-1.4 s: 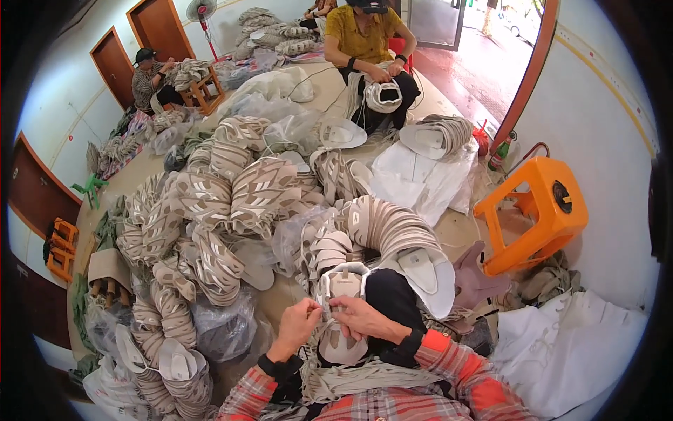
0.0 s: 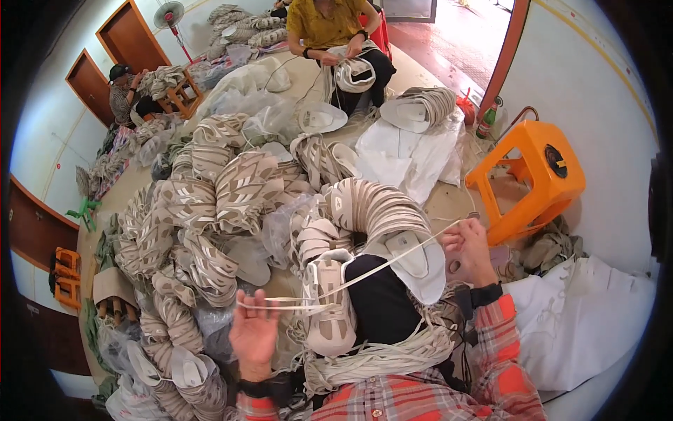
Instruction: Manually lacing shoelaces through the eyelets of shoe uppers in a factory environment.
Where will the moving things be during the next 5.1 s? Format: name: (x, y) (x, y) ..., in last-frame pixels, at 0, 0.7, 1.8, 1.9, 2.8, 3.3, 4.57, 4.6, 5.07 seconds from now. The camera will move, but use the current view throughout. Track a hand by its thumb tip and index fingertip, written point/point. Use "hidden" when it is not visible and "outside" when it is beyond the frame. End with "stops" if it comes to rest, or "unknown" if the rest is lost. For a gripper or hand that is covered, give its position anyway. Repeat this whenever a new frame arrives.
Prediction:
off-white flat shoelace: (352, 282) (378, 282) (398, 281) (403, 285) (400, 290) (344, 290) (329, 287) (328, 287) (261, 293)
left hand: (243, 310)/(250, 296) (302, 315)/(304, 303) (304, 322)/(306, 316) (308, 318)/(307, 311) (315, 275)/(317, 262) (335, 292)/(336, 288) (303, 279)/(302, 277) (305, 282)/(306, 281) (88, 265)/(91, 249)
right hand: (461, 222)/(452, 225) (529, 210)/(526, 207) (562, 204)/(559, 204) (568, 214)/(565, 216) (542, 229)/(536, 226) (354, 294)/(353, 290) (352, 301)/(354, 293) (353, 303)/(355, 296) (346, 290)/(344, 287)

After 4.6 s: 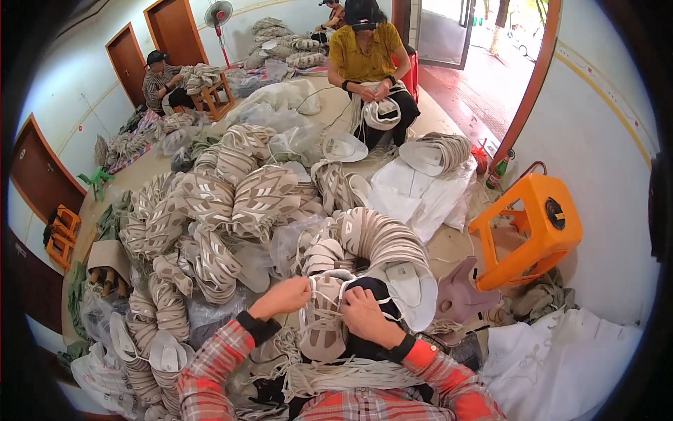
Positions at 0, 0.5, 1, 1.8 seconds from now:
beige shoe upper: (324, 316) (325, 317) (298, 313) (326, 317)
off-white flat shoelace: (325, 298) (270, 284) (298, 313) (327, 308)
left hand: (304, 291)/(305, 290) (103, 226)/(110, 212) (299, 243)/(300, 238) (326, 286)/(330, 275)
right hand: (345, 318)/(347, 312) (340, 304)/(339, 302) (301, 73)/(271, 78) (344, 300)/(345, 296)

